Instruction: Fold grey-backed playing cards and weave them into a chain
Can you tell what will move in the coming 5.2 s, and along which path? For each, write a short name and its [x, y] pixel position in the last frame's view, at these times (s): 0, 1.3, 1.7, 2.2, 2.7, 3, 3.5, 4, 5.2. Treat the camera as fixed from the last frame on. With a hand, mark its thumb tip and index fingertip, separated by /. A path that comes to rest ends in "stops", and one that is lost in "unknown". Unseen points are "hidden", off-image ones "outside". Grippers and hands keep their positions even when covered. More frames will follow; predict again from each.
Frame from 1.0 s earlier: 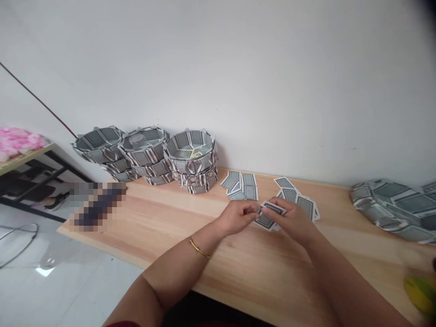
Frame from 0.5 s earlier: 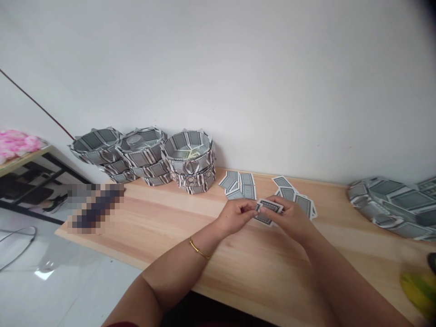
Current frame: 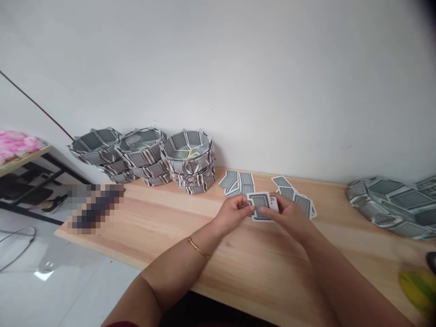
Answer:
crossed pair of grey-backed playing cards: [262, 205] [254, 197] [253, 197] [255, 205] [251, 210] [251, 209] [243, 268] [242, 288] [241, 284]
left hand: [258, 208]/[251, 209] [255, 205]/[253, 199] [254, 205]/[252, 199] [254, 206]/[251, 196] [252, 207]/[248, 207] [252, 209]/[253, 207] [247, 298]/[246, 277] [236, 314]/[240, 308] [235, 307]/[236, 310]
right hand: [260, 207]/[260, 203] [259, 207]/[255, 202] [258, 208]/[252, 199] [261, 209]/[260, 209] [260, 208]/[259, 204] [264, 210]/[263, 213] [259, 289]/[251, 289] [258, 315]/[251, 313] [254, 305]/[254, 315]

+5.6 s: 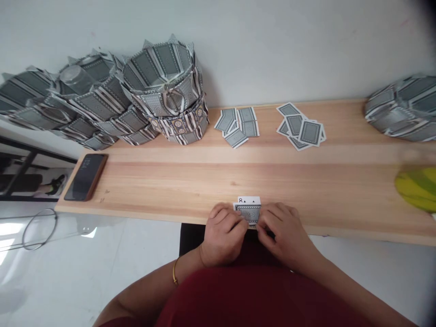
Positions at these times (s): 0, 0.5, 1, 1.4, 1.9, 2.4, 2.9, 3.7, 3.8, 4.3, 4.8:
crossed pair of grey-backed playing cards: [249, 212] [248, 211] [248, 212] [249, 212] [249, 212] [249, 213] [248, 222] [245, 223] stops
left hand: [242, 227]/[250, 226] [241, 229]/[255, 226] [243, 233]/[253, 226] [237, 236]/[248, 228] [239, 234]/[248, 228] [240, 235]/[246, 229] [241, 238]/[242, 222] [233, 237]/[243, 231] [233, 236]/[243, 230] [236, 237]/[243, 231] [231, 235]/[239, 230]
right hand: [261, 224]/[264, 231] [262, 224]/[265, 230] [262, 220]/[262, 221] [264, 220]/[265, 214] [253, 219]/[257, 207] [261, 225]/[252, 209] [260, 233]/[249, 227] [255, 240]/[251, 222] [254, 238]/[250, 222] [249, 236]/[245, 223] [256, 232]/[245, 227]

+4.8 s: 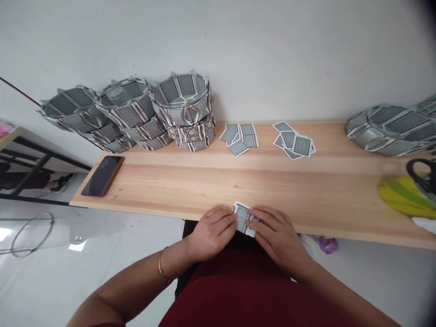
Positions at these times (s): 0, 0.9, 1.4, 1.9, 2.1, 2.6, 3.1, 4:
left hand: [234, 231]/[241, 226] [239, 237]/[241, 225] [237, 235]/[242, 222] [233, 224]/[237, 221] [234, 223]/[238, 218] [234, 222]/[239, 217] [231, 220]/[239, 220] [236, 232]/[237, 227]
right hand: [257, 229]/[247, 225] [250, 235]/[245, 232] [249, 234]/[246, 225] [250, 229]/[245, 220] [252, 227]/[247, 211] [252, 221]/[245, 212] [251, 221]/[247, 221] [252, 228]/[250, 228]

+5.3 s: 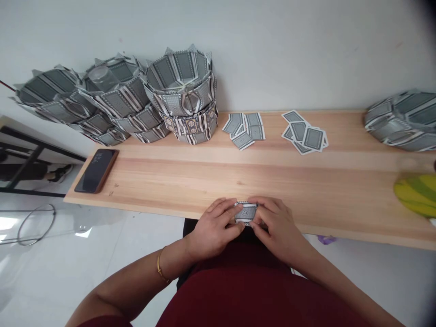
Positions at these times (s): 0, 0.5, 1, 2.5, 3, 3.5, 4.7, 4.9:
crossed pair of grey-backed playing cards: [246, 213] [248, 213] [248, 213] [255, 146] [258, 142] [258, 140] [256, 147] [260, 143]
left hand: [237, 230]/[244, 227] [237, 229]/[245, 225] [235, 230]/[240, 226] [253, 156]/[243, 163] [252, 145]/[242, 153] [253, 142]/[246, 153] [250, 150]/[246, 155] [254, 144]/[252, 146]
right hand: [257, 222]/[260, 228] [251, 219]/[253, 211] [261, 218]/[264, 208] [264, 150]/[267, 160] [265, 146]/[270, 154] [264, 149]/[270, 157] [259, 153]/[258, 158] [262, 152]/[266, 159]

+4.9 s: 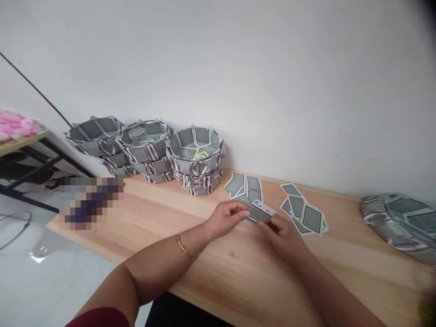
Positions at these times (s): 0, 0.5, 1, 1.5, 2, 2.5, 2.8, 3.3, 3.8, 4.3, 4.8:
crossed pair of grey-backed playing cards: [259, 213] [260, 215] [260, 219] [249, 242] [227, 301] [228, 307] [228, 304] [231, 308] [237, 304] [237, 301] [237, 299]
left hand: [252, 216]/[250, 215] [254, 217]/[251, 227] [257, 220]/[254, 221] [248, 232]/[244, 235] [233, 286]/[233, 294] [234, 288]/[228, 277] [221, 321]/[227, 297] outside/[230, 306] outside/[226, 323] outside/[225, 324] [227, 313]/[231, 314]
right hand: [260, 223]/[264, 231] [257, 227]/[255, 230] [263, 220]/[261, 223] [263, 225]/[265, 230] [240, 294]/[245, 308] [241, 296]/[236, 290] [240, 301]/[235, 294] [239, 321]/[239, 301] outside/[242, 320] outside [248, 320]/[248, 326]

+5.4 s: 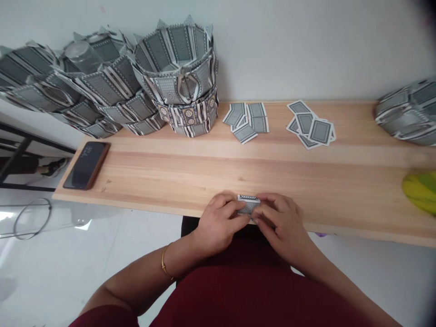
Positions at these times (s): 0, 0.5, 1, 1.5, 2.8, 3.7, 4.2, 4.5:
crossed pair of grey-backed playing cards: [248, 206] [249, 208] [248, 212] [262, 142] [254, 141] [256, 137] stops
left hand: [241, 219]/[250, 218] [241, 225]/[249, 219] [239, 226]/[244, 227] [267, 130]/[261, 137] [255, 133]/[253, 138] [254, 123]/[254, 131] [251, 127]/[248, 135] [255, 129]/[250, 137]
right hand: [260, 217]/[256, 219] [261, 225]/[254, 219] [262, 228]/[256, 226] [267, 138]/[265, 143] [257, 135]/[257, 140] [264, 125]/[264, 134] stops

